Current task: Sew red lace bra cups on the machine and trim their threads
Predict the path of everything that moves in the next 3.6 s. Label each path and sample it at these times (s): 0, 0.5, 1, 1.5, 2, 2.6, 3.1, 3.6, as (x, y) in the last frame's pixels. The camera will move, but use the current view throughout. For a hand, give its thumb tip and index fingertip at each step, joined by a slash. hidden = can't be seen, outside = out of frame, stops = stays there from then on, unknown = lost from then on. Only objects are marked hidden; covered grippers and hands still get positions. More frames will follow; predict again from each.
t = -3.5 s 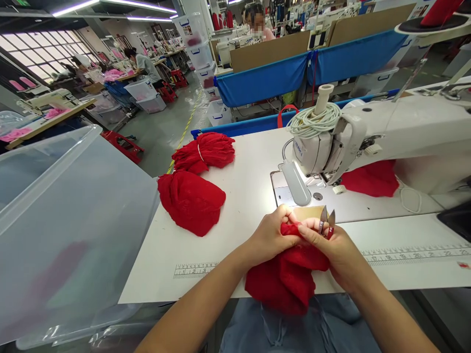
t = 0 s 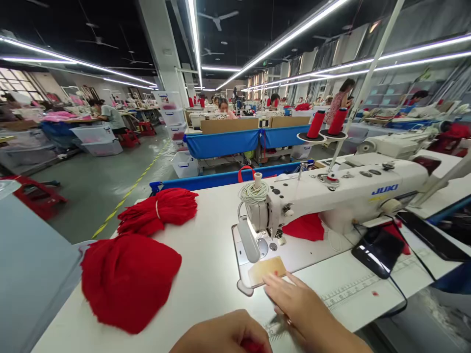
red lace bra cup: (252, 339) (259, 320) (270, 317) (258, 316) (260, 317) (261, 324) (269, 331) (270, 330)
red-handled thread snips: (308, 306) (325, 323) (303, 281) (283, 297) (284, 298) (282, 290) (295, 282) (296, 284)
right hand: (286, 309)/(261, 295) (297, 312)/(286, 291) (284, 275)/(281, 289) (267, 288)/(266, 298) (269, 285)/(266, 296) (266, 281)/(264, 289) (272, 282)/(272, 282) (275, 281)/(274, 278)

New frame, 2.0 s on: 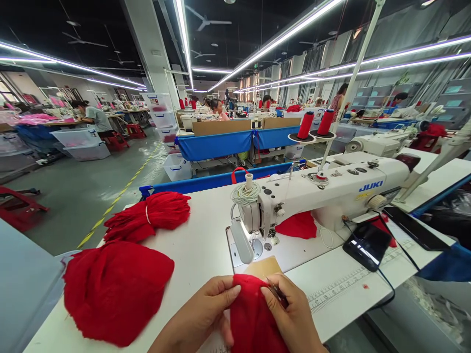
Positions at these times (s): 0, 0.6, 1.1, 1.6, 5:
red lace bra cup: (255, 317) (256, 324) (265, 330) (265, 329) hidden
red-handled thread snips: (280, 296) (276, 289) (278, 283) (279, 284) (317, 274)
left hand: (249, 288)/(254, 293) (251, 276)/(250, 292) (249, 283)/(253, 280) (249, 281)/(253, 280) unknown
right hand: (263, 284)/(261, 295) (261, 280)/(259, 288) (266, 281)/(267, 281) (270, 280)/(268, 277) unknown

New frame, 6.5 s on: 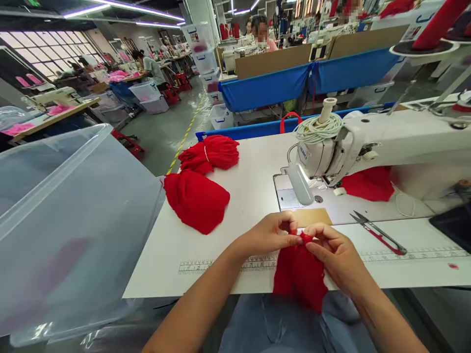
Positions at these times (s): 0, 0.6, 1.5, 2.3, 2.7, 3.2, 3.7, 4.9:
red lace bra cup: (300, 274) (301, 272) (305, 264) (302, 266) (302, 266) (305, 270) (310, 263) (298, 269)
left hand: (314, 247)/(294, 234) (308, 241)/(297, 237) (303, 229)/(292, 235) (310, 235)/(308, 230) (311, 234)/(310, 227) (313, 237)/(298, 236) (319, 245)/(300, 241) (295, 224)/(303, 221)
right hand: (306, 243)/(305, 241) (302, 243)/(303, 237) (322, 240)/(326, 234) (311, 233)/(305, 233) (306, 238)/(303, 235) (315, 235)/(306, 241) (313, 234)/(310, 232) (304, 236)/(303, 241)

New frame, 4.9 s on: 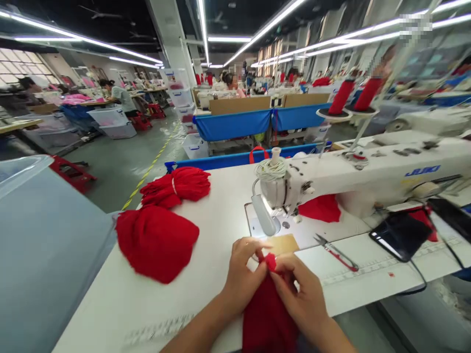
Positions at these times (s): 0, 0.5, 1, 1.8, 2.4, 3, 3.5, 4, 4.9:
red lace bra cup: (269, 312) (269, 312) (275, 306) (276, 311) (276, 310) (278, 308) (300, 292) (300, 284) (298, 280)
left hand: (265, 258)/(271, 253) (268, 260)/(267, 256) (275, 258)/(273, 269) (279, 273)/(278, 275) (269, 266)/(270, 271) (277, 260)/(273, 266) (271, 239)/(273, 242) (271, 232)/(271, 235) (283, 254)/(277, 241)
right hand: (273, 270)/(273, 277) (276, 266)/(276, 267) (283, 258)/(284, 259) (276, 274)/(289, 280) (279, 269)/(280, 274) (279, 264)/(278, 267) (283, 236)/(282, 234) (284, 231)/(276, 234) (283, 229)/(275, 235)

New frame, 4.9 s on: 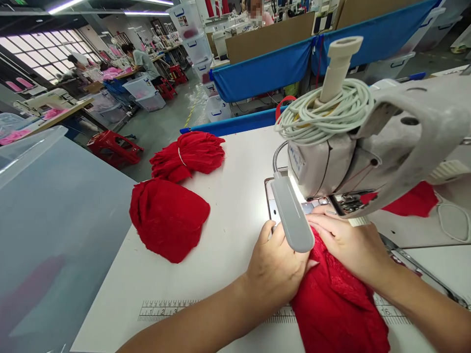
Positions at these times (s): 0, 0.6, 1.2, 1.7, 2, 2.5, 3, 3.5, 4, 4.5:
left hand: (315, 258)/(307, 237) (310, 252)/(302, 239) (311, 247)/(303, 233) (310, 246)/(305, 229) (308, 245)/(305, 226) (307, 247)/(305, 220) (304, 246)/(305, 220) (305, 245)/(306, 219) (305, 244)/(306, 221) (304, 245)/(305, 223)
right hand: (318, 220)/(303, 226) (316, 217)/(306, 217) (315, 212)/(303, 216) (315, 211)/(305, 212) (313, 211)/(304, 211) (314, 210)/(307, 216) (316, 209)/(309, 219) (314, 210)/(310, 221) (333, 206)/(328, 218) (337, 209)/(343, 222)

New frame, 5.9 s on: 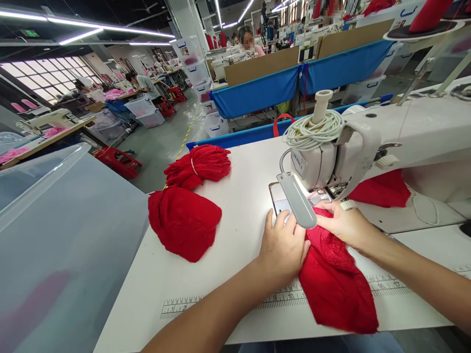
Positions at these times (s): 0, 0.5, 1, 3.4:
red lace bra cup: (336, 275) (334, 275) (334, 274) (330, 263)

